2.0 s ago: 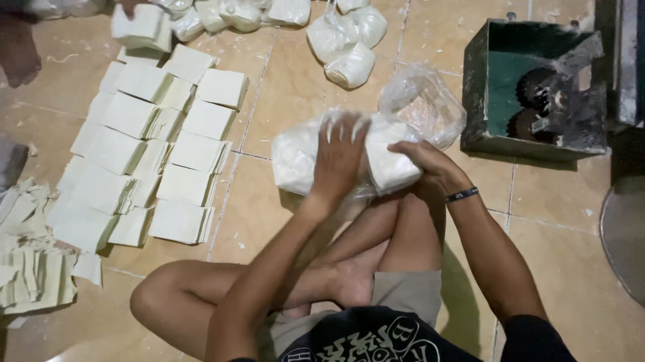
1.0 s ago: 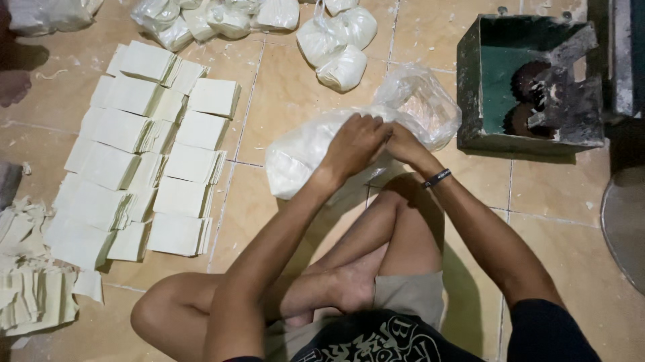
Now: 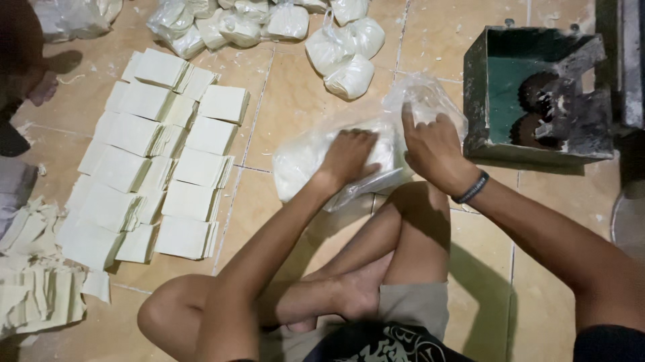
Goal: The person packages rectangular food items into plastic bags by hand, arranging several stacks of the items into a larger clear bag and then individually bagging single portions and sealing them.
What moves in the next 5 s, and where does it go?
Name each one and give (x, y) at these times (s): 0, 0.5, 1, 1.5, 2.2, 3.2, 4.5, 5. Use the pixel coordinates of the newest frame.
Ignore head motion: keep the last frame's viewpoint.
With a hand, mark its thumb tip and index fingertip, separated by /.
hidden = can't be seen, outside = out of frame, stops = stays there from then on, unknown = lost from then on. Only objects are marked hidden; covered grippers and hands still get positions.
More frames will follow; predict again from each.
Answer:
large clear plastic bag: (341, 161) (353, 154) (352, 162) (352, 162) (352, 162) (352, 162) (352, 162) (343, 159)
small knotted packet of white dough sheets: (350, 77) (350, 77) (352, 71) (356, 73) (390, 67) (326, 260) (357, 266) (383, 255)
left hand: (380, 172)/(378, 143) (314, 100)/(311, 97) (351, 64)/(331, 66) (359, 68)/(339, 84) (363, 61)/(356, 55) (321, 245)/(322, 229) (368, 245)/(357, 235) (365, 187)/(357, 173)
right hand: (412, 161)/(409, 113) (430, 77)/(419, 71) (368, 92)/(371, 93) (356, 82)/(360, 91) (420, 47)/(398, 46) (326, 250)/(342, 220) (356, 243)/(362, 244) (380, 255)/(370, 235)

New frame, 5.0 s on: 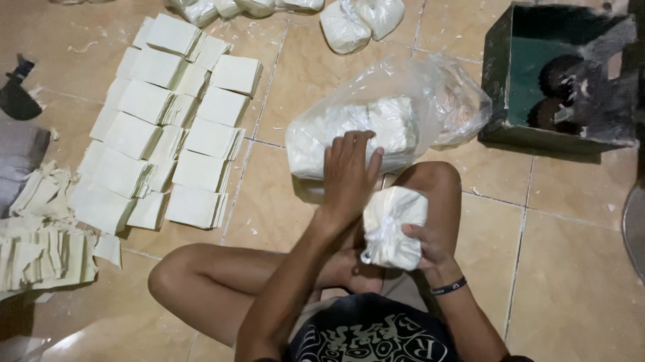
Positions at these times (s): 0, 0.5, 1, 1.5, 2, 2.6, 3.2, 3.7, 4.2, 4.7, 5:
large clear plastic bag: (358, 131) (353, 141) (343, 148) (342, 153) (354, 134) (357, 132) (358, 132) (354, 139) (361, 137) stops
small knotted packet of white dough sheets: (394, 227) (411, 161) (358, 128) (358, 162) (330, 132) (329, 140) hidden hidden hidden hidden hidden
small knotted packet of white dough sheets: (345, 27) (345, 27) (345, 27) (345, 27) (345, 27) (345, 27) (345, 27) (345, 27) (344, 27) (348, 37) (355, 55)
left hand: (382, 156)/(374, 142) (333, 176)/(330, 174) (295, 157)/(282, 124) (299, 179)/(294, 155) (295, 131)/(286, 110) (293, 117)/(287, 107) (313, 98)/(314, 88) (291, 47)/(301, 59) (336, 9)/(316, 26) (350, 39)/(336, 41) (358, 41)/(335, 50)
right hand: (392, 227)/(382, 208) (418, 161)/(413, 151) (348, 132)/(364, 117) (358, 167)/(349, 152) (308, 133)/(314, 131) (317, 126)/(327, 131) (324, 135)/(321, 135) (401, 97)/(383, 94) (365, 30)/(370, 29) (345, 30)/(360, 33) (359, 55)/(362, 59)

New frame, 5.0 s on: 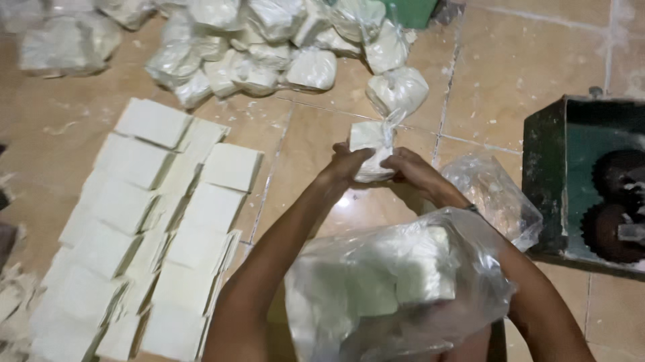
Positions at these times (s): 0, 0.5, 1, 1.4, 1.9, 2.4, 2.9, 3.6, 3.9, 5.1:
large clear plastic bag: (393, 287) (393, 287) (393, 287) (393, 287) (366, 288) (371, 292) (365, 267) (367, 279) (360, 268) (378, 279)
small knotted packet of white dough sheets: (372, 150) (330, 258) outside outside outside (370, 299) (364, 301) (366, 341) (366, 341) hidden
left hand: (378, 154)/(349, 150) (345, 325)/(329, 246) outside outside outside outside outside outside outside/(249, 341) (324, 166)/(314, 162)
right hand: (379, 167)/(382, 161) (390, 348)/(386, 264) outside outside outside/(428, 334) (368, 280)/(377, 262) (369, 275)/(391, 263) (391, 285)/(396, 270) (384, 305)/(376, 295) (394, 122)/(409, 93)

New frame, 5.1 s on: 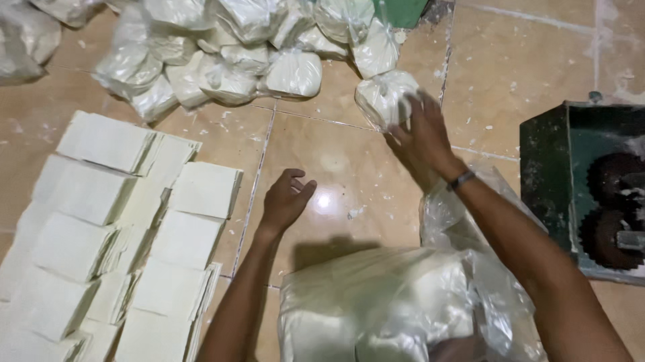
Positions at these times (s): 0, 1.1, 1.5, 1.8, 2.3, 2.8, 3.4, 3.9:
small knotted packet of white dough sheets: (388, 99) (369, 183) (356, 199) (370, 198) (335, 275) outside outside outside
left hand: (316, 188)/(303, 181) (359, 204)/(346, 194) (344, 222)/(340, 207) (345, 241)/(337, 220) (284, 333)/(287, 284) outside outside outside
right hand: (392, 134)/(408, 101) (356, 182)/(383, 177) (335, 217)/(351, 188) (364, 212)/(374, 177) outside/(383, 290) outside outside outside

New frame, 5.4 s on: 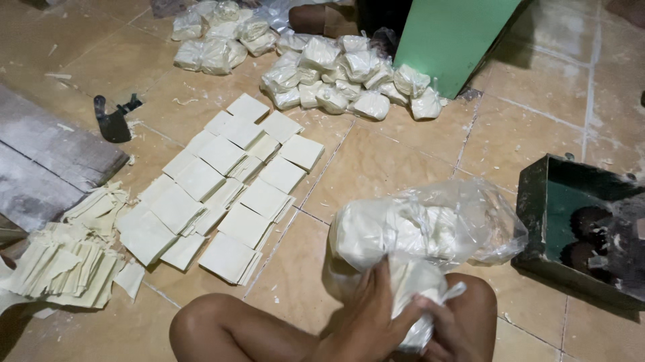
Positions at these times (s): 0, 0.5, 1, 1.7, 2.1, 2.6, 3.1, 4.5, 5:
small knotted packet of white dough sheets: (415, 300) (466, 220) (471, 221) (444, 219) (445, 230) stops
left hand: (423, 302)/(389, 254) (411, 247)/(400, 216) (454, 292)/(439, 255) (482, 274)/(481, 266) (454, 264)/(466, 209) (462, 264)/(464, 217) (458, 251)/(468, 222) (445, 253)/(461, 220) (362, 222)/(351, 232)

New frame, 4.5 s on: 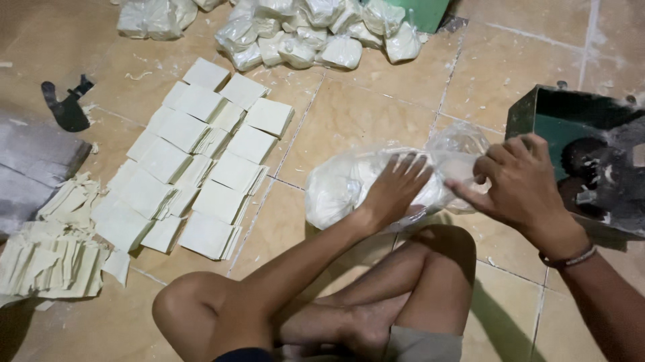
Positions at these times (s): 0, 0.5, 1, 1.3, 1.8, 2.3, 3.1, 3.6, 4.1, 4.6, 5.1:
large clear plastic bag: (378, 188) (375, 194) (379, 170) (385, 136) (398, 119) (393, 133) (394, 117) (399, 89) (403, 73) stops
small knotted packet of white dough sheets: (421, 183) (415, 189) (418, 169) (422, 134) (435, 116) (435, 124) (437, 108) (440, 77) (446, 66) (440, 64) (440, 64)
left hand: (419, 208)/(431, 173) (317, 191)/(308, 203) (338, 110)/(334, 130) (347, 53)/(345, 71) (347, 95)/(341, 95) (353, 188)/(329, 158) (349, 166)/(323, 140) (351, 141)/(331, 114) (352, 130)/(336, 111) (340, 134)/(332, 122) (330, 197)/(316, 180)
right hand: (450, 189)/(484, 185) (467, 175)/(462, 190) (465, 112)/(484, 128) (482, 61)/(496, 81) (500, 109)/(495, 120) (406, 185)/(409, 186) (387, 161)/(384, 156) (394, 129)/(391, 139) (386, 133)/(396, 131) (344, 160)/(350, 152) (337, 201)/(347, 183)

